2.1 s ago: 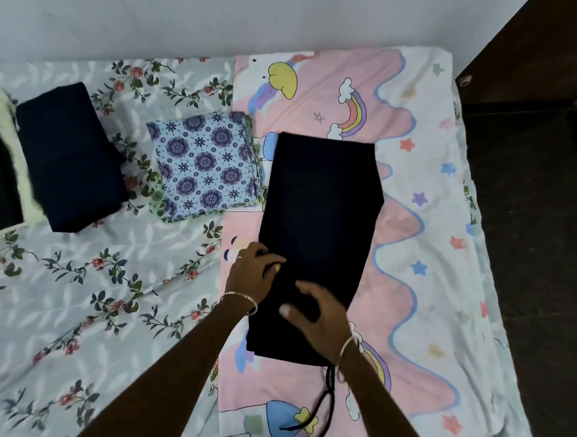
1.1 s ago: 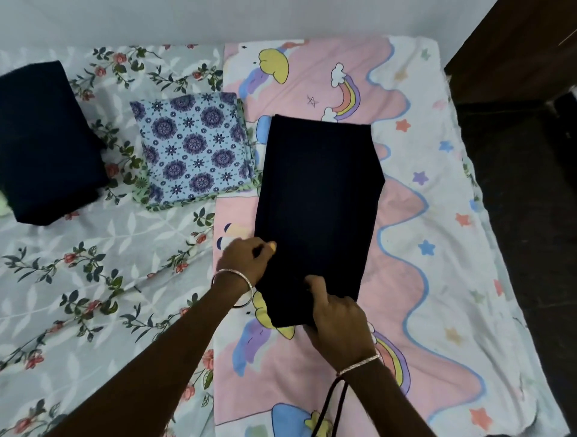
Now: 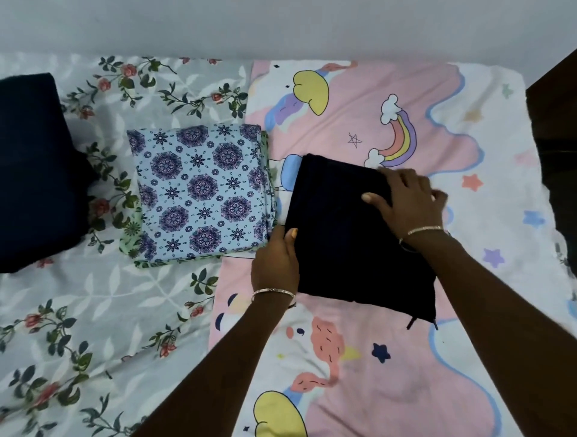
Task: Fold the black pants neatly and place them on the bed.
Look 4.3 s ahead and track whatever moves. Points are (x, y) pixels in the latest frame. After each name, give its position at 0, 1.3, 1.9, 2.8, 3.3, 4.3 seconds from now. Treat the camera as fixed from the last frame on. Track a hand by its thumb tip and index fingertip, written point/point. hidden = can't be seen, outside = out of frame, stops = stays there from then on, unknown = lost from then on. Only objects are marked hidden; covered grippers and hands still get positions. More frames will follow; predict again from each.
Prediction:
black pants: (362, 239) (360, 235) (351, 297) (351, 297) (351, 297) (346, 306)
folded blue and green patterned pants: (200, 192) (200, 192) (200, 190) (289, 184) (364, 221) (360, 220)
left hand: (289, 227)/(286, 230) (221, 282)/(224, 263) (157, 174)/(146, 195) (243, 156)/(255, 152) (325, 192)/(322, 195) (323, 205)/(331, 205)
right hand: (369, 192)/(382, 171) (397, 314)/(419, 292) (231, 179)/(267, 186) (338, 180)/(357, 154) (401, 219)/(410, 199) (391, 226)/(382, 222)

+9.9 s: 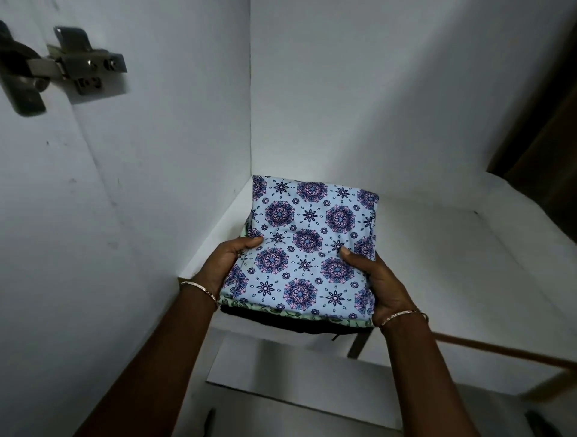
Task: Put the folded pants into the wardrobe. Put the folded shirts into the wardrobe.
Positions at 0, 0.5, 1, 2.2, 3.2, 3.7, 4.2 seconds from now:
black pants: (296, 324) (282, 273) (278, 229) (263, 207) hidden hidden hidden
folded blue and green patterned pants: (305, 248) (287, 221) (276, 186) (279, 172) hidden hidden hidden
left hand: (262, 244)/(271, 246) (253, 217)/(244, 205) (279, 231)/(272, 201) (227, 232)/(233, 225) unknown
right hand: (339, 257)/(336, 242) (307, 230)/(309, 224) (291, 202)/(295, 199) (279, 208)/(278, 210) unknown

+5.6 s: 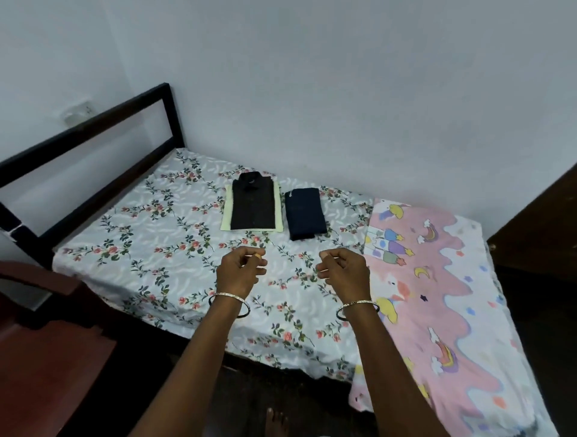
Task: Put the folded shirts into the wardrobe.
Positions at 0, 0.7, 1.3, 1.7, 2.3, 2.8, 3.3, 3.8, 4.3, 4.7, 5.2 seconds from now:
folded black and cream shirts: (252, 204) (252, 204) (252, 204) (253, 203) (250, 199) (237, 191) (214, 173) (184, 194) (18, 317) hidden hidden
left hand: (254, 259)/(263, 256) (230, 197)/(234, 194) (229, 201)/(228, 204) (235, 207)/(222, 211) (235, 202)/(232, 205) (218, 188)/(223, 187) (187, 172)/(188, 172) (147, 207)/(144, 202) outside unknown
right hand: (324, 255)/(322, 260) (281, 193)/(279, 196) (269, 203)/(271, 204) (260, 208)/(277, 216) (255, 206)/(264, 210) (245, 190)/(249, 193) (232, 173)/(230, 170) (207, 184)/(199, 178) (55, 285)/(27, 276) unknown

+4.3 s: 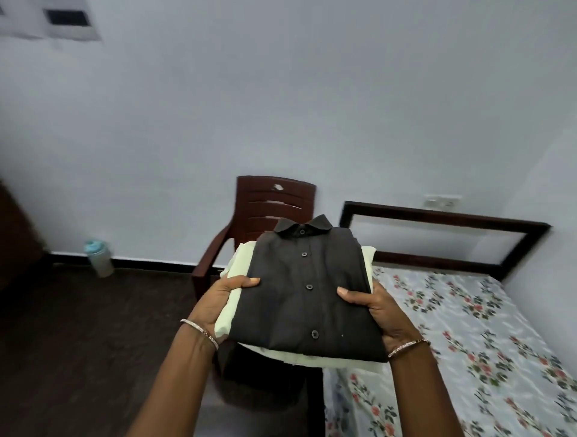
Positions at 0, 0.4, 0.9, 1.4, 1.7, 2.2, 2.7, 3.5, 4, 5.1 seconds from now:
folded black and cream shirts: (305, 291) (71, 298) outside outside outside outside outside hidden hidden hidden
left hand: (251, 288)/(259, 273) outside/(19, 285) outside outside outside outside unknown
right hand: (328, 295)/(326, 276) (104, 294)/(113, 271) outside outside outside outside outside unknown

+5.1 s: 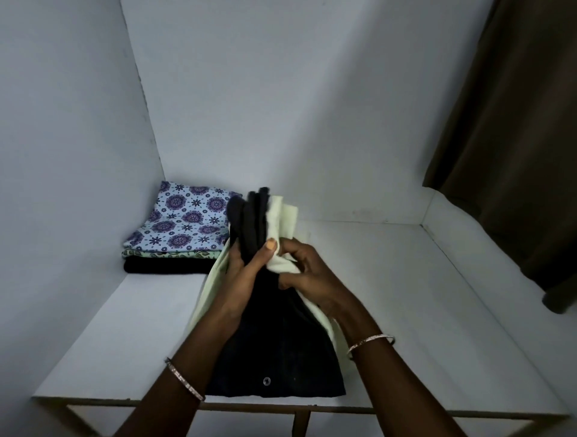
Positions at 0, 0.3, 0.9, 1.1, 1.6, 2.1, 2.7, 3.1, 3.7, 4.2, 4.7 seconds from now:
folded black and cream shirts: (270, 311) (274, 313) (276, 313) (278, 310) (285, 307) (287, 306) (288, 308) (286, 299) (285, 300) (289, 282) (290, 263)
left hand: (280, 245)/(260, 230) (280, 251)/(232, 227) (268, 246)/(235, 229) (287, 241)/(255, 226) (309, 241)/(277, 224) (336, 271)/(316, 247) (256, 260)/(236, 263) (244, 252)/(241, 252) (241, 243)/(233, 262) (263, 249)/(266, 242) (260, 214)/(255, 198)
right hand: (280, 287)/(268, 258) (291, 267)/(280, 268) (306, 255)/(315, 257) (320, 243)/(329, 245) (322, 259)/(333, 281) (331, 221)/(322, 218) (336, 237)/(353, 242) (336, 240)/(341, 215) (325, 240)/(344, 259) (327, 247)/(322, 242) (336, 207)/(333, 193)

